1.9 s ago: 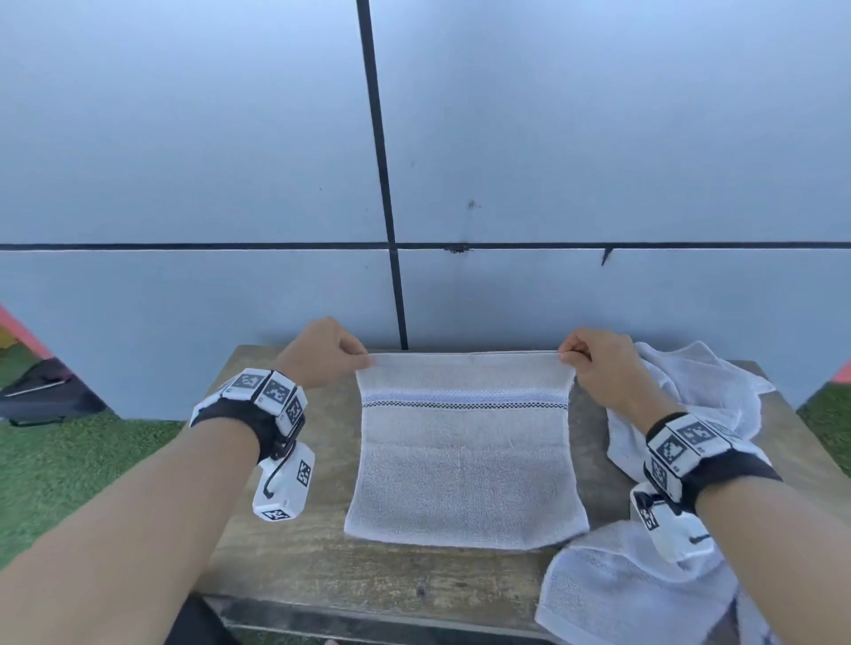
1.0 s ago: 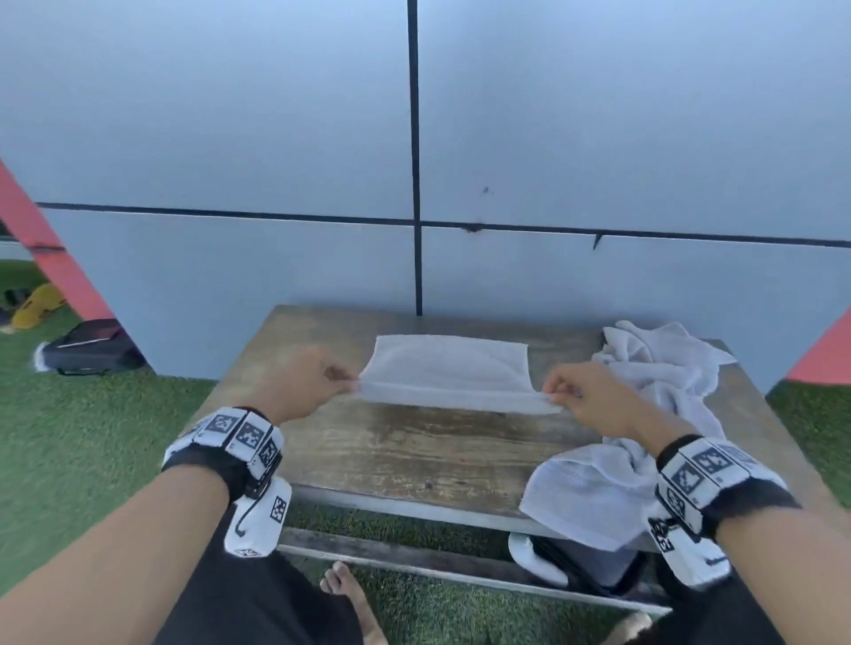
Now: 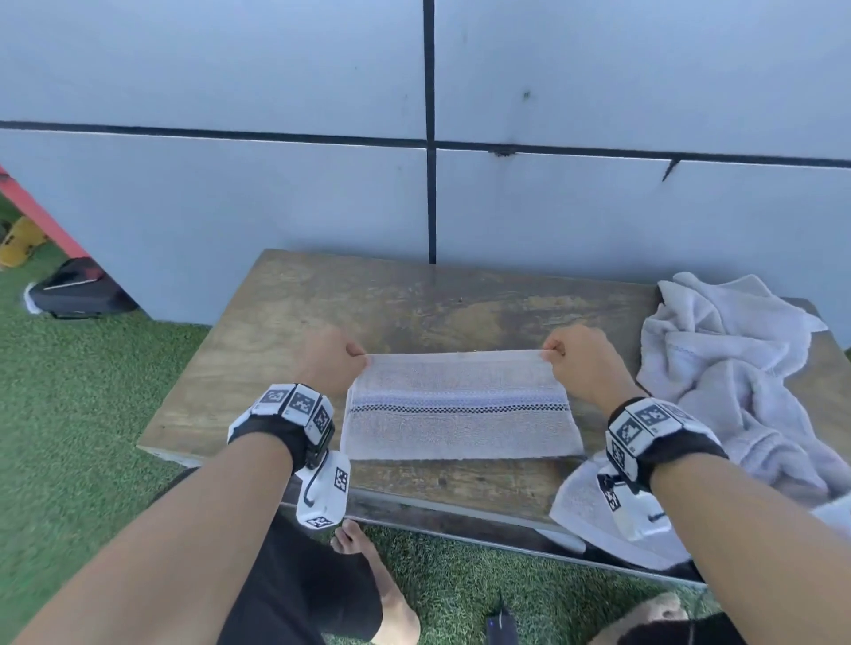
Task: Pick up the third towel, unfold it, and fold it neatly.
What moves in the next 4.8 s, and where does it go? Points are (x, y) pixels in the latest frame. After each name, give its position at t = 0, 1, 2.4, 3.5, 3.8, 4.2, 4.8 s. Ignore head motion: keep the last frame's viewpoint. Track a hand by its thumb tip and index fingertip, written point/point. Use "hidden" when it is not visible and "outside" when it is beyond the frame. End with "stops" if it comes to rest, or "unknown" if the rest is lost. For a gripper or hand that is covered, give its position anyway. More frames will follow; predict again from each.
white towel with checkered stripe: (460, 406) (467, 317) (454, 377) (454, 384) (483, 400) stops
left hand: (364, 362)/(357, 375) (355, 328)/(352, 322) (426, 361)/(420, 330) (394, 383)/(389, 356) (404, 440)/(430, 423) (420, 516)/(463, 441) (448, 412)/(444, 426)
right hand: (552, 352)/(544, 362) (586, 340)/(577, 323) (486, 370)/(487, 342) (483, 402)/(485, 392) (543, 421)/(526, 377) (558, 472)/(523, 412) (513, 478)/(504, 459)

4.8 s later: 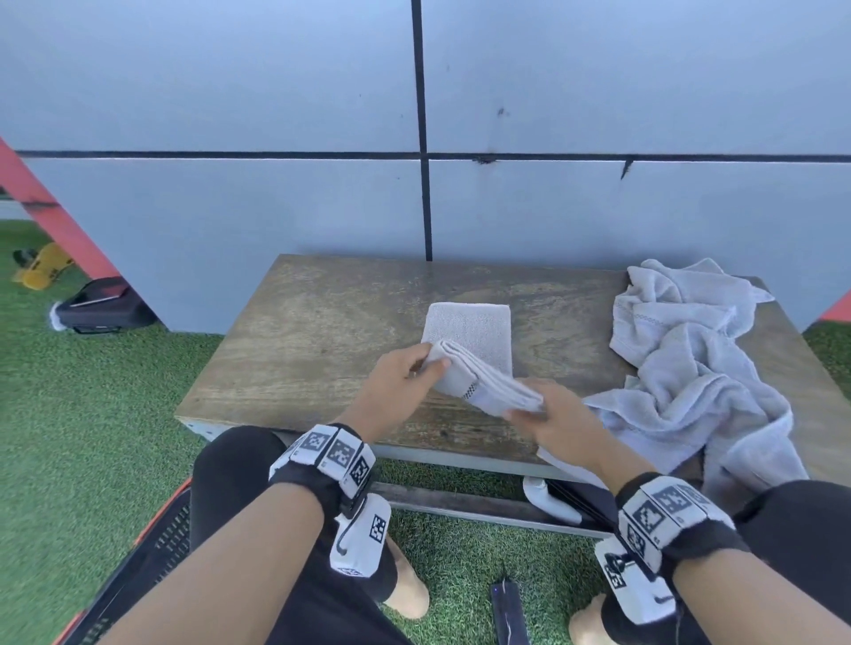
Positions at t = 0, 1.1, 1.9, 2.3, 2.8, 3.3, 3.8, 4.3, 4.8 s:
white towel with checkered stripe: (473, 356) (468, 385) (474, 368) (465, 369) (465, 373) (465, 373) (468, 380) (472, 390) (458, 356)
left hand: (445, 358)/(443, 375) (429, 331)/(415, 346) (454, 341)/(449, 323) (459, 353)/(451, 324) (457, 355)/(446, 324) (439, 359)/(433, 329) (437, 372)/(420, 342) (447, 369)/(428, 362) (424, 316)/(416, 331)
right hand: (502, 416)/(494, 402) (491, 344)/(510, 351) (494, 345)/(507, 341) (471, 352)/(472, 325) (477, 352)/(475, 325) (485, 356)/(489, 329) (486, 369)/(508, 340) (481, 390)/(505, 385) (481, 353)/(486, 331)

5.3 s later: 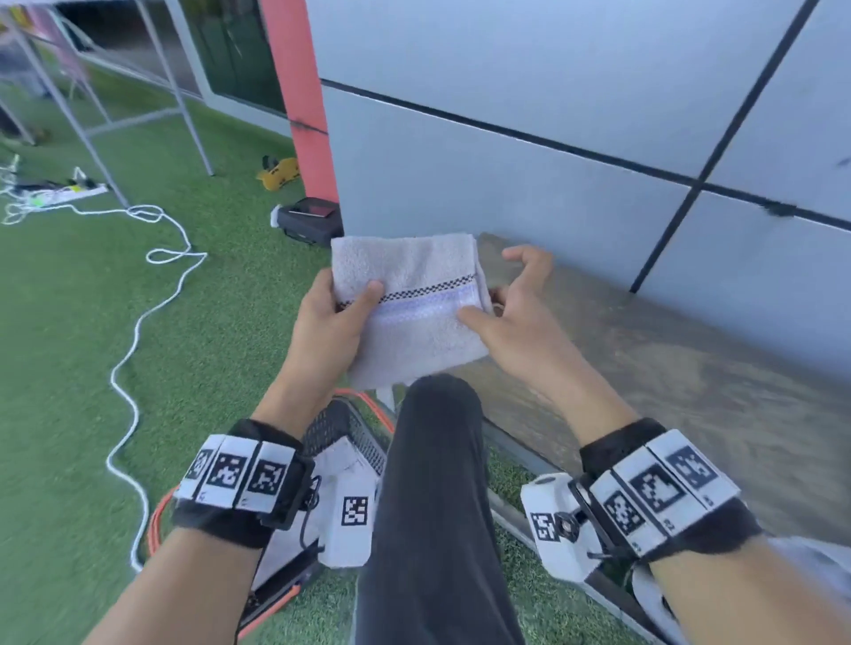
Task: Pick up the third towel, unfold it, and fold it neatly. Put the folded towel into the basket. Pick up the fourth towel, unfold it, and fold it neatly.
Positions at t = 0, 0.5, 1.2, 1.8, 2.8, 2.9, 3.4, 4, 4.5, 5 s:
white towel with checkered stripe: (411, 307) (236, 504) (272, 530) (276, 530) (280, 526) (288, 534) (288, 534) hidden hidden hidden
white towel with checkered stripe: (818, 561) hidden hidden hidden hidden hidden hidden outside outside (808, 505)
left hand: (378, 282)/(368, 279) (207, 486)/(183, 486) (238, 521)/(239, 506) (258, 539)/(252, 532) (262, 494)/(252, 483) (254, 471)/(253, 464) (413, 287)/(418, 294) (795, 607)/(817, 558) (728, 408)/(733, 412) (771, 496)/(812, 462)
right hand: (466, 310)/(498, 257) (254, 470)/(234, 460) (282, 496)/(272, 491) (305, 510)/(297, 500) (271, 458)/(267, 458) (249, 424)/(246, 425) (474, 263)/(464, 276) outside (842, 468)/(841, 434) (822, 508)/(828, 507)

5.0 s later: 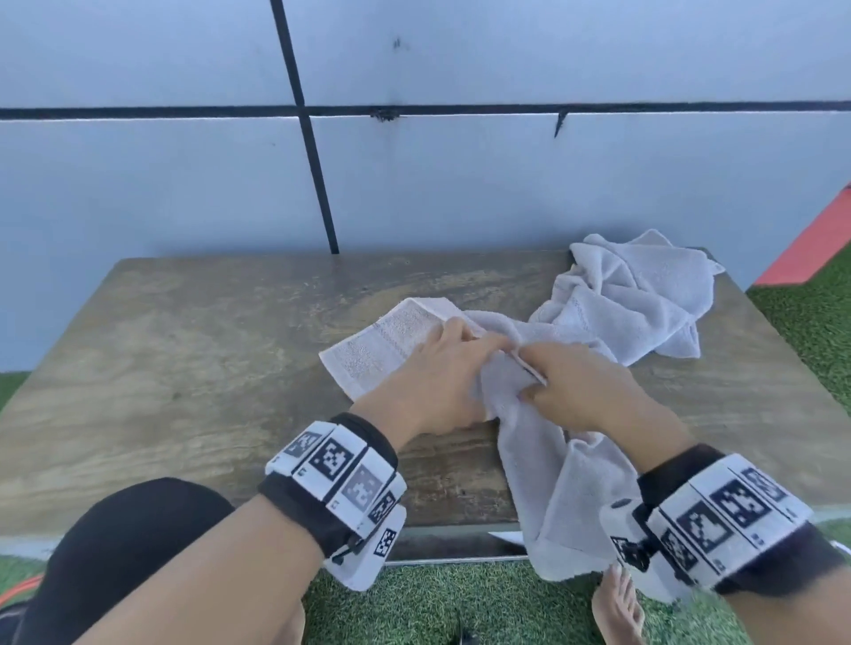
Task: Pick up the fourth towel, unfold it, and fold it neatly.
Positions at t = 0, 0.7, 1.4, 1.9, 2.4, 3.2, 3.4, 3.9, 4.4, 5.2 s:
white towel with checkered stripe: (512, 406) (461, 349) (406, 359) (424, 363) (442, 350) (463, 345) (469, 349) (471, 343) (478, 342) (454, 355)
left hand: (493, 407)/(509, 351) (428, 349)/(441, 275) (391, 244)/(376, 278) (423, 291)/(415, 312) (407, 319)/(384, 336) (439, 304)/(432, 308) (435, 305)/(438, 315) (431, 306)/(413, 316) (408, 316)/(348, 326) (389, 311)/(362, 312)
right hand: (534, 389)/(534, 388) (498, 275)/(528, 317) (432, 289)/(438, 268) (461, 304)/(424, 245) (482, 302)/(467, 244) (488, 252)/(495, 254) (497, 283)/(495, 222) (529, 263)/(526, 236) (590, 228)/(592, 225) (490, 278)/(496, 246)

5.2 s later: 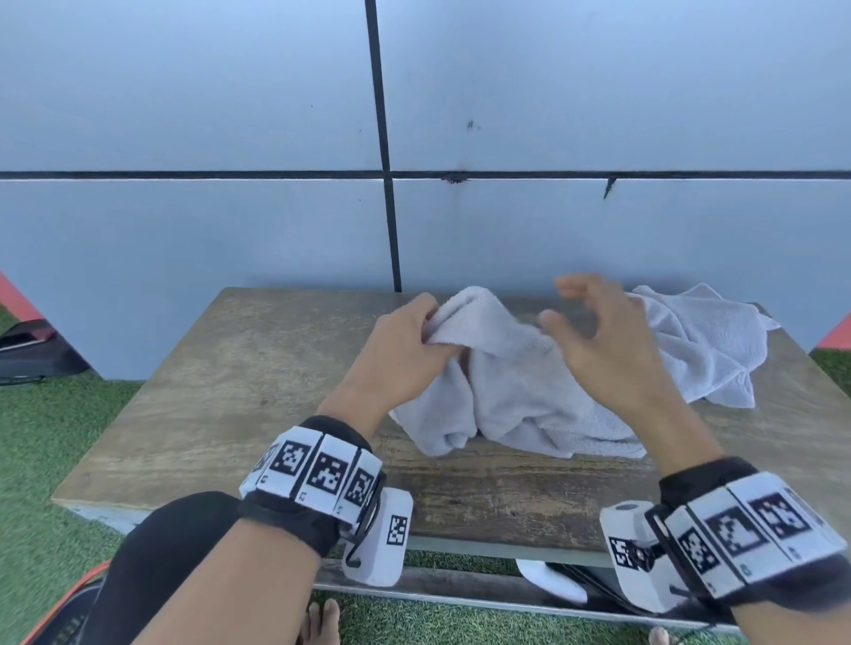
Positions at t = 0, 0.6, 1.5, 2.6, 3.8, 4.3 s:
white towel with checkered stripe: (512, 379) (515, 382) (521, 385) (517, 436) (482, 404) (468, 194)
left hand: (457, 337)/(434, 337) (450, 314)/(436, 299) (459, 296)/(446, 283) (452, 366)/(441, 391) (459, 366)/(449, 355) (384, 140)/(367, 151)
right hand: (546, 314)/(552, 287) (541, 324)/(551, 293) (530, 327)/(514, 338) (619, 395)/(619, 417) (511, 346)/(538, 359) (565, 123)/(572, 131)

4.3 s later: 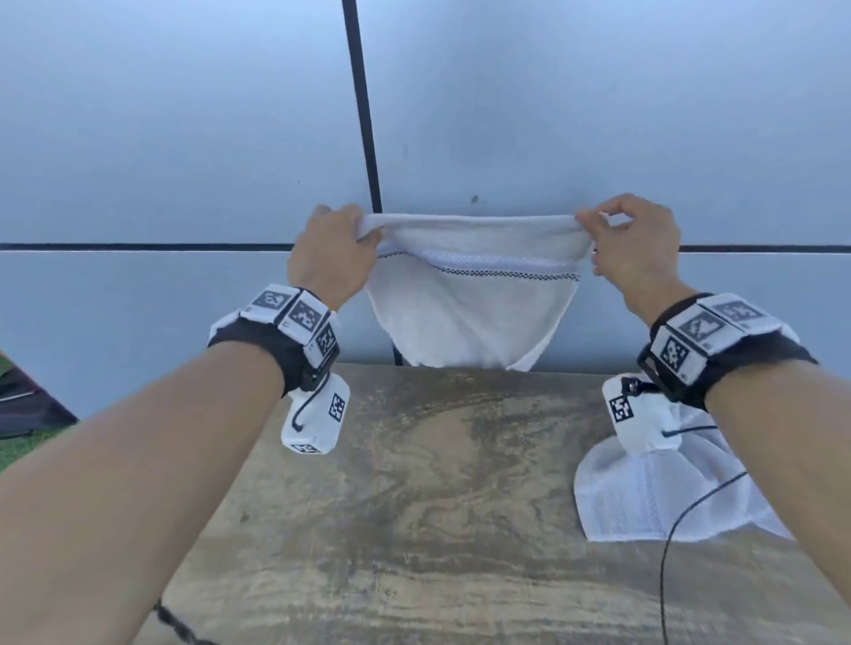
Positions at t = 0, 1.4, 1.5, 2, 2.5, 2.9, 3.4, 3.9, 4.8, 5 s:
white towel with checkered stripe: (472, 286) (448, 508) (449, 531) outside (456, 610) (453, 533) (456, 534) (452, 537) (436, 350) (433, 396)
left hand: (377, 227)/(357, 240) (290, 542)/(263, 599) (279, 535)/(237, 571) outside (310, 478)/(313, 493) (329, 418)/(327, 433) (366, 423)/(357, 427) (351, 438)/(342, 436) (253, 264)/(249, 262) (238, 364)/(244, 348)
right hand: (583, 209)/(591, 217) (650, 516)/(650, 526) (678, 540)/(686, 556) outside (584, 458)/(592, 474) (541, 402)/(548, 416) (537, 418)/(540, 421) (553, 418)/(549, 431) (623, 228)/(618, 228) (630, 343)/(624, 337)

